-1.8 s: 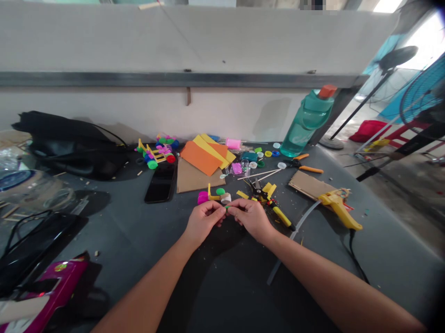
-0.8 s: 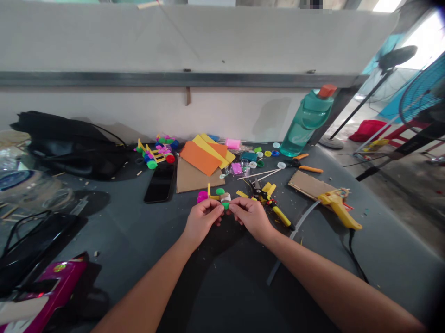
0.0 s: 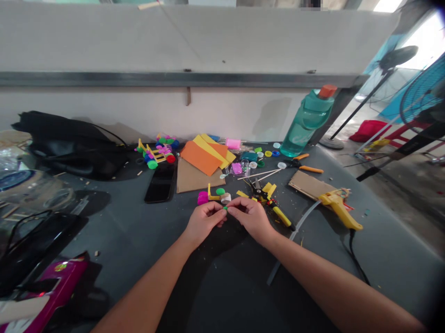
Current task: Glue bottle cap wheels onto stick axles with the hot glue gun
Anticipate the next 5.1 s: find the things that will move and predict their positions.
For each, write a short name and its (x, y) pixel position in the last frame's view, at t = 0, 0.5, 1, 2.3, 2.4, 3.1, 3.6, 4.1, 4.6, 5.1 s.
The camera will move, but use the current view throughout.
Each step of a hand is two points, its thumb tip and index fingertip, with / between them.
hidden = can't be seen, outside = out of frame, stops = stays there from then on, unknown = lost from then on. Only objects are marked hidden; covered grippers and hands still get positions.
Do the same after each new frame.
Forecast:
left hand: (228, 211)/(226, 215) (227, 210)/(227, 213) (226, 210)/(227, 213) (228, 211)/(227, 212) (227, 210)/(226, 213) (227, 209)/(225, 211) (223, 203)/(223, 210) (224, 206)/(225, 212) (226, 210)/(225, 204) (224, 207)/(224, 203)

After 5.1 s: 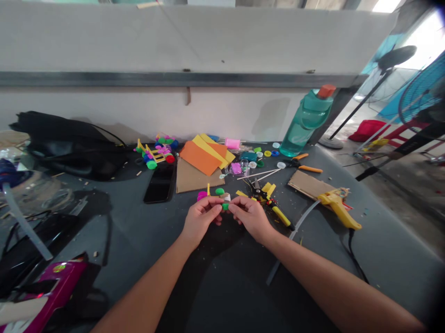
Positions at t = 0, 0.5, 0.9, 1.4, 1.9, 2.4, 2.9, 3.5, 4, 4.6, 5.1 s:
left hand: (223, 207)/(224, 203) (225, 208)/(224, 212) (224, 208)/(224, 212) (225, 205)/(226, 215) (222, 202)/(224, 214) (223, 202)/(226, 213) (224, 204)/(226, 214) (221, 202)/(228, 213) (220, 201)/(225, 215) (223, 204)/(226, 213) (225, 210)/(224, 215)
right hand: (229, 206)/(229, 210) (228, 209)/(224, 207) (229, 209)/(224, 206) (230, 208)/(227, 200) (228, 208)/(226, 201) (229, 208)/(227, 202) (228, 209)/(228, 206) (230, 209)/(229, 205) (230, 208)/(230, 205) (230, 208)/(228, 204) (229, 209)/(225, 206)

